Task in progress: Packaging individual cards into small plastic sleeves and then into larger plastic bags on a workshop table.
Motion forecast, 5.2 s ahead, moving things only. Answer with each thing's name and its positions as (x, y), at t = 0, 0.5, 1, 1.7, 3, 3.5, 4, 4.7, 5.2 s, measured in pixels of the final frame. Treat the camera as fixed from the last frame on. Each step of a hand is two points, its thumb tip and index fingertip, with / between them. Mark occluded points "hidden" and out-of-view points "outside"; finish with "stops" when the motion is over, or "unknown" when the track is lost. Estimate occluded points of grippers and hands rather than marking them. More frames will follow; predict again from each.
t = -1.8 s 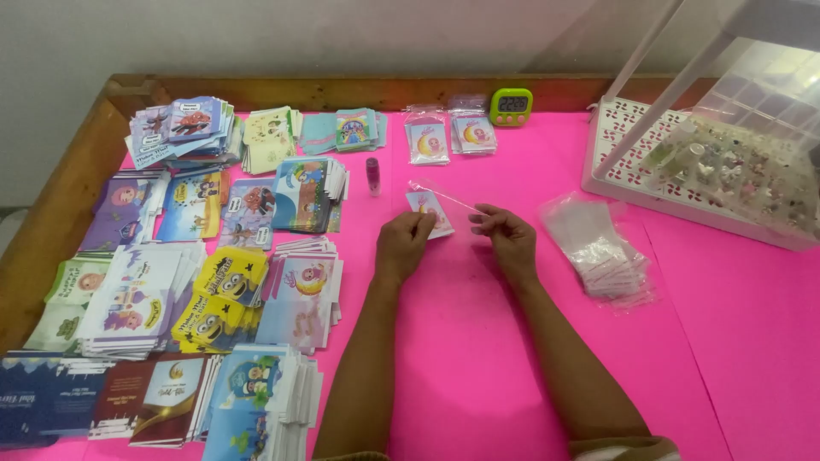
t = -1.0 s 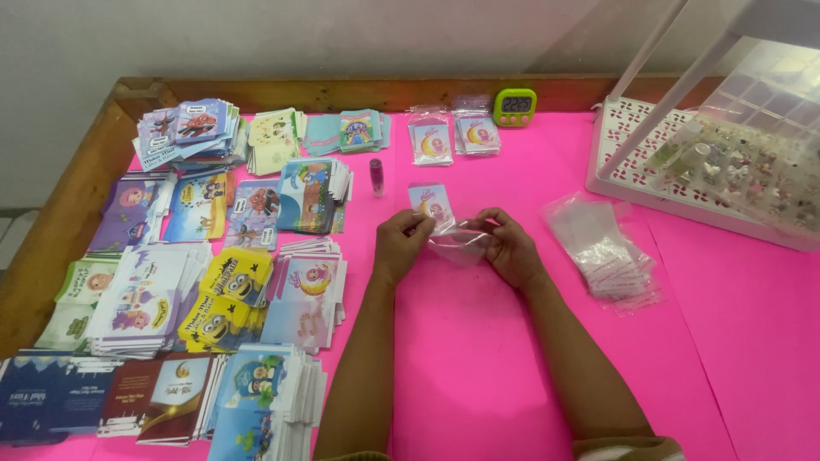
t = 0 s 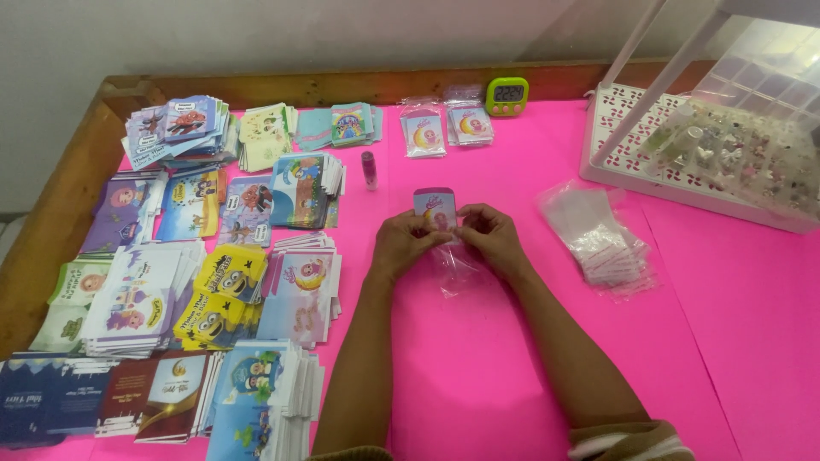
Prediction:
small folded card envelope with crescent moon design: (436, 214) (438, 216) (432, 199) (425, 194) (428, 195) (427, 196) (429, 207) (429, 223) (441, 221)
left hand: (452, 238)/(438, 236) (453, 234)/(438, 241) (437, 226)/(434, 225) (430, 221)/(426, 222) (438, 223)/(436, 211) (436, 226)/(401, 174) (438, 222)/(409, 180) (432, 219)/(421, 199) (427, 214)/(420, 194)

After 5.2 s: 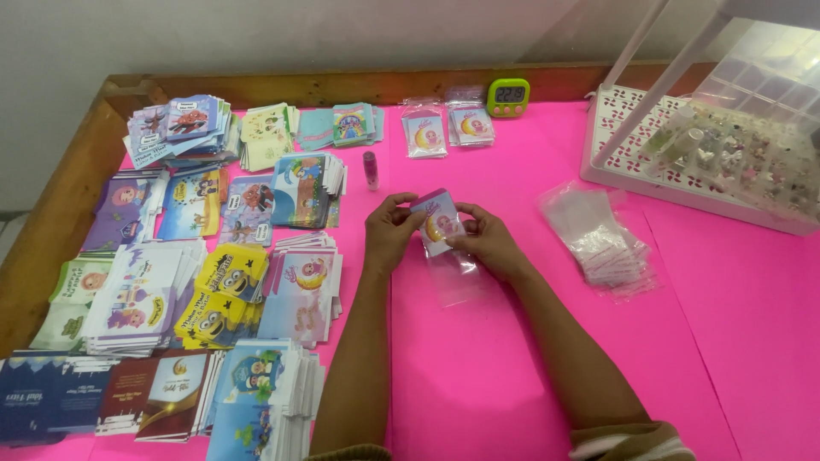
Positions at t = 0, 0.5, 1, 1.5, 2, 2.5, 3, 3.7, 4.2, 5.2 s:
small folded card envelope with crescent moon design: (439, 223) (441, 226) (439, 225) (440, 233) (448, 247) (449, 244) (448, 244) (449, 241) (449, 216) (428, 143)
clear plastic sleeve: (451, 265) (450, 261) (448, 259) (447, 257) (449, 250) (447, 238) (445, 235) (447, 228) (447, 207) (427, 136)
left hand: (426, 216)/(418, 195) (420, 210)/(422, 198) (419, 209)/(420, 199) (415, 212)/(423, 206) (438, 230)/(434, 219) (427, 213)/(424, 216) (427, 213)/(429, 212) (434, 221)/(422, 196) (435, 225)/(423, 192) (414, 171)/(404, 135)
right hand: (447, 244)/(450, 206) (446, 244)/(451, 202) (447, 247)/(447, 204) (448, 247)/(448, 202) (449, 243)/(452, 199) (448, 250)/(446, 210) (445, 247)/(440, 210) (449, 242)/(449, 205) (455, 228)/(461, 197) (458, 227)/(457, 208)

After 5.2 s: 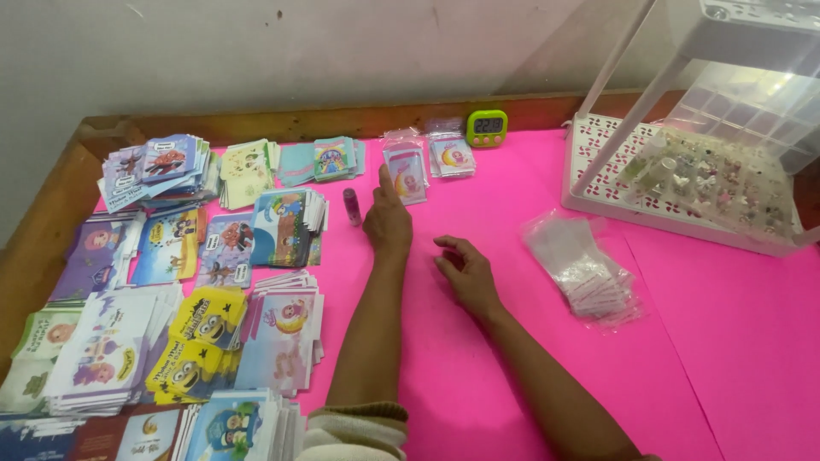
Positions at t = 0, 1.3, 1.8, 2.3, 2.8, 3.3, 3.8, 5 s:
unfolded printed envelope blank with white back: (277, 341) (277, 341) (277, 341) (277, 341) (277, 341) (277, 341) (277, 341) (255, 347)
left hand: (394, 204)/(383, 169) (402, 188)/(374, 157) (404, 188)/(377, 158) (400, 184)/(374, 162) (393, 186)/(370, 166) (398, 228)/(402, 211) (354, 264)/(361, 255) (311, 291)/(310, 273)

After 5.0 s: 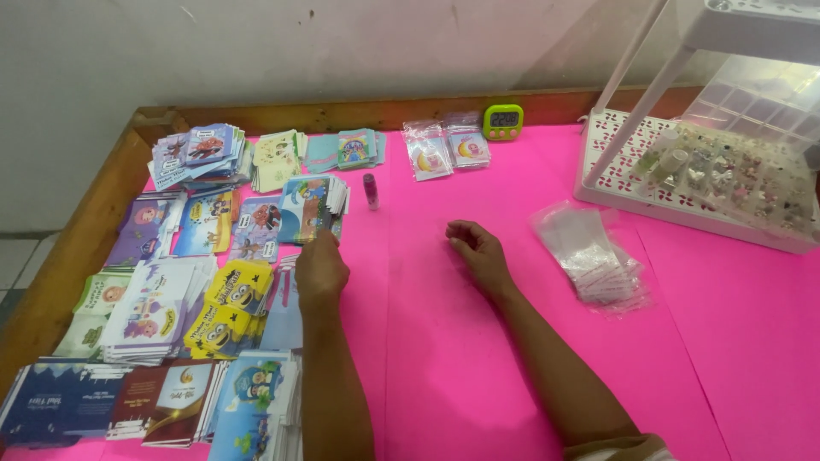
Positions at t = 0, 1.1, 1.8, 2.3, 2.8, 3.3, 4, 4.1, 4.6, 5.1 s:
unfolded printed envelope blank with white back: (284, 314) (425, 243) stops
purple glue stick: (370, 191) (370, 191) (373, 193) (381, 199) (384, 207) (387, 212) (401, 202) (400, 200) (399, 209) (404, 219)
left hand: (336, 267)/(335, 251) (394, 229)/(391, 214) (382, 203)/(368, 196) (392, 209)/(382, 208) (387, 200)/(380, 200) (400, 203)/(388, 186) (406, 204)/(400, 180) (405, 204)/(400, 180) (405, 213)/(404, 190) (406, 222)/(409, 202)
right hand: (452, 241)/(449, 225) (445, 249)/(448, 222) (439, 259)/(441, 238) (426, 266)/(434, 241) stops

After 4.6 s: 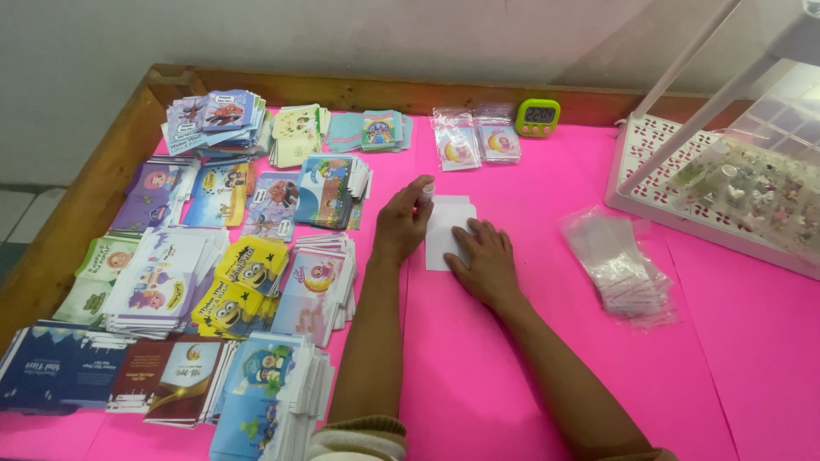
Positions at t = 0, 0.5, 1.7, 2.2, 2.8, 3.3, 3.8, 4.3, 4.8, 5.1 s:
purple glue stick: (425, 197) (428, 208) (420, 184) (429, 181) (447, 180) (464, 180) (464, 180) (462, 181) (439, 171) (394, 172)
left hand: (430, 202)/(432, 178) (430, 212)/(436, 191) (422, 188)/(423, 161) (430, 185)/(432, 160) (448, 183)/(451, 159) (465, 183)/(469, 160) (466, 181)/(468, 158) (467, 190)/(463, 168) (433, 186)/(433, 174) (404, 178)/(392, 166)

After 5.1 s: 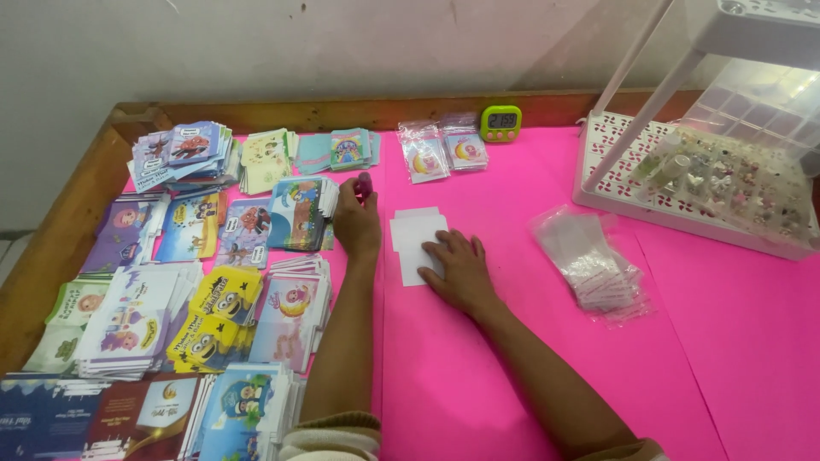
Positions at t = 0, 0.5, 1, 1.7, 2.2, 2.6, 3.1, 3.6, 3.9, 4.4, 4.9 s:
left hand: (373, 194)/(360, 183) (363, 204)/(352, 195) (378, 233)/(388, 232) (386, 228)/(394, 221) (393, 224)/(398, 219) (386, 225)/(389, 204) (398, 233)/(400, 211) (400, 242)/(402, 214) (403, 250)/(404, 216) (397, 230)/(402, 212) (392, 229)/(407, 206)

